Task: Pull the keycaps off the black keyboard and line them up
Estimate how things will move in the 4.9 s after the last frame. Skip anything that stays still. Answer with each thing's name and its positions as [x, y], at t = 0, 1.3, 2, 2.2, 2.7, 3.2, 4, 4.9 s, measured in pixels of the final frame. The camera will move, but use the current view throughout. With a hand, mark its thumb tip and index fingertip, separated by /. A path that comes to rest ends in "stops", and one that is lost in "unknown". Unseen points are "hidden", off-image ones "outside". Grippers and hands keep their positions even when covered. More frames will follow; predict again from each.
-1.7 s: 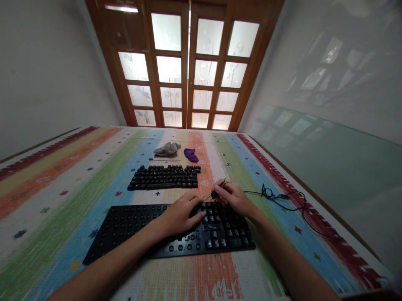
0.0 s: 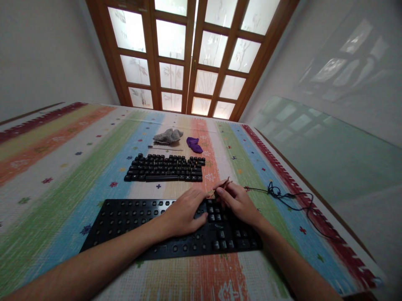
wire keycap puller with black handle: [217, 191] [223, 190] [227, 194] [232, 191] [241, 182] [237, 182] [240, 184] [235, 192]
black keycap: hidden [208, 201] [211, 201] [213, 197] [216, 162] [214, 158] [211, 156] [212, 160]
left hand: [206, 215]/[214, 201] [210, 211]/[213, 199] [215, 206]/[216, 197] [216, 201]/[219, 197] [218, 166]/[221, 160] [212, 161]/[216, 160] [208, 160]/[212, 157] [219, 191]/[225, 189]
right hand: [217, 189]/[214, 194] [227, 183]/[220, 188] [234, 189]/[224, 191] [239, 187]/[228, 187] [250, 176]/[238, 178] [244, 177]/[234, 180] [248, 177]/[236, 180] [236, 188]/[230, 197]

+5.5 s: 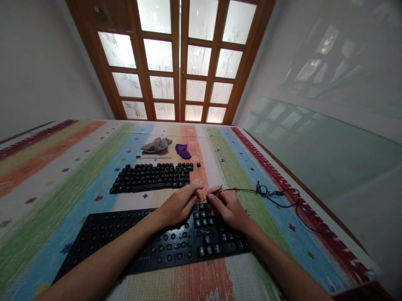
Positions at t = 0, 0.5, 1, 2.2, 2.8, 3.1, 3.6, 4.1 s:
black keycap: [201, 207] [201, 207] [201, 207] [199, 202] [200, 203] [199, 201] [199, 197] [196, 194]
left hand: [196, 198]/[205, 192] [196, 201]/[205, 191] [196, 201]/[205, 193] [202, 211]/[205, 200] [203, 210]/[205, 197] [203, 210]/[205, 196] [203, 204]/[204, 196] [202, 199]/[202, 195]
right hand: [209, 196]/[205, 201] [207, 206]/[201, 206] [209, 191]/[208, 195] [212, 195]/[206, 196] [217, 192]/[208, 193] [215, 191]/[207, 194] [217, 187]/[209, 189] [213, 192]/[206, 192]

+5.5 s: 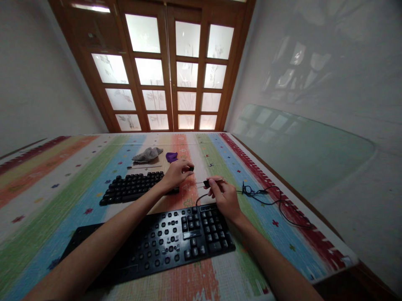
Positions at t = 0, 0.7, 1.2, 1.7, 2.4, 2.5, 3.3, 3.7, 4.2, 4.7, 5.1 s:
wire keycap puller with black handle: [207, 183] [206, 185] [204, 186] [204, 187] [203, 188] [202, 188] [203, 190] [206, 191] [203, 195] [202, 199] [201, 202]
left hand: [192, 172]/[194, 169] [193, 172]/[194, 171] [194, 171]/[193, 171] [192, 172]/[192, 170] [191, 174]/[193, 167] [191, 174]/[193, 167] [191, 174]/[193, 167] [190, 174]/[194, 168] [189, 201]/[194, 200] [187, 209]/[191, 209] [187, 210]/[189, 214]
right hand: [210, 180]/[206, 183] [209, 182]/[205, 187] [208, 183]/[203, 187] [206, 184]/[202, 189] [205, 185]/[201, 191] [205, 185]/[201, 191] [205, 185]/[202, 192] [206, 184]/[205, 190] [200, 191]/[202, 196] [197, 198]/[200, 202] [197, 202]/[199, 205]

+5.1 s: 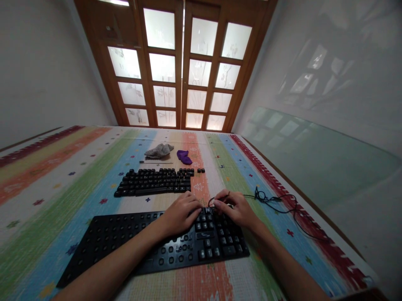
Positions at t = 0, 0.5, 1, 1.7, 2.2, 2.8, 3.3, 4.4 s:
black keycap: [208, 211] [208, 211] [208, 211] [208, 211] [203, 207] [202, 205] stops
left hand: [201, 210]/[203, 214] [202, 211]/[204, 215] [202, 210]/[203, 215] [204, 214]/[206, 202] [204, 214]/[205, 202] [207, 213]/[205, 205] [205, 207]/[205, 203] [205, 209]/[205, 198]
right hand: [214, 203]/[214, 206] [210, 207]/[209, 208] [214, 197]/[213, 200] [220, 188]/[216, 191] [217, 195]/[210, 198] [224, 191]/[217, 194] [223, 193]/[216, 195] [221, 192]/[216, 199]

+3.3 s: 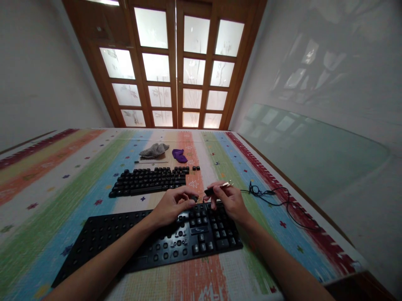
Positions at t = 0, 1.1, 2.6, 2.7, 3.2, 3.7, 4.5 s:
wire keycap puller with black handle: [209, 191] [209, 191] [211, 195] [212, 194] [219, 185] [218, 188] [218, 189]
black keycap: [195, 198] [196, 199] [205, 200] [204, 194] [202, 171] [204, 166] [201, 167]
left hand: [198, 202]/[198, 199] [198, 204]/[198, 194] [196, 206]/[206, 209] [200, 207]/[208, 210] [203, 173]/[205, 173] [204, 168]/[205, 168] [202, 170]/[201, 169]
right hand: [214, 187]/[208, 191] [212, 187]/[209, 194] [210, 185]/[208, 194] [210, 185]/[209, 193] [220, 177]/[215, 185] stops

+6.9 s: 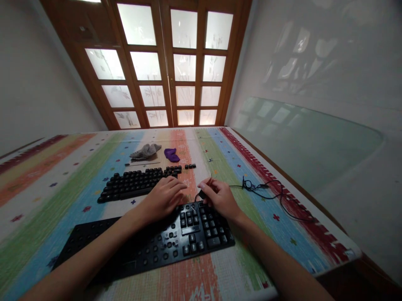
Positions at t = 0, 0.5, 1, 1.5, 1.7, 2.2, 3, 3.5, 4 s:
wire keycap puller with black handle: [203, 193] [195, 201] [191, 209] [185, 215] [189, 207] [184, 197] [187, 191] [187, 200] [193, 194]
left hand: [182, 194]/[188, 192] [176, 221]/[182, 214] [176, 222]/[182, 214] [175, 222]/[182, 216] [175, 222]/[182, 216] [176, 221]/[181, 217] [177, 219]/[182, 215] [180, 222]/[184, 209] [182, 210]/[186, 202]
right hand: [199, 185]/[200, 191] [190, 199]/[190, 201] [184, 211]/[182, 211] [180, 223]/[174, 219] [183, 209]/[182, 211] [178, 200]/[181, 206] [179, 190]/[185, 199] [187, 195]/[186, 199] [195, 189]/[192, 192]

